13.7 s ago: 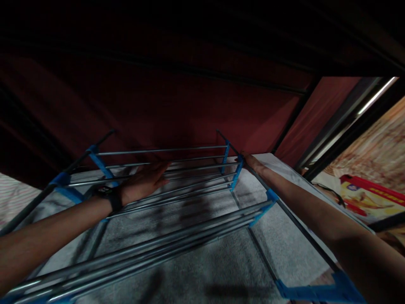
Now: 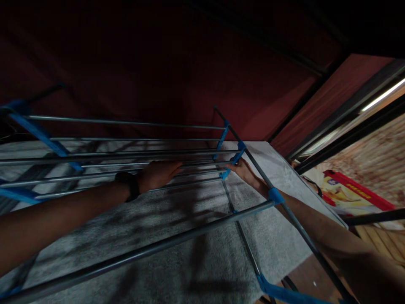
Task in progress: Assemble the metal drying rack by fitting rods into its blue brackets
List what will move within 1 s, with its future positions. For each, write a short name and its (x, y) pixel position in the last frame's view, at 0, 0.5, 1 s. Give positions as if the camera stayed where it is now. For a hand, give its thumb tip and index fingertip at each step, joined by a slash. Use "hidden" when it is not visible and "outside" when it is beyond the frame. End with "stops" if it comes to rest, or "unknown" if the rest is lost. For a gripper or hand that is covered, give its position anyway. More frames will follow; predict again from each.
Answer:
left hand: (181, 170)/(182, 170) (170, 176)/(175, 176) (170, 171)/(176, 166)

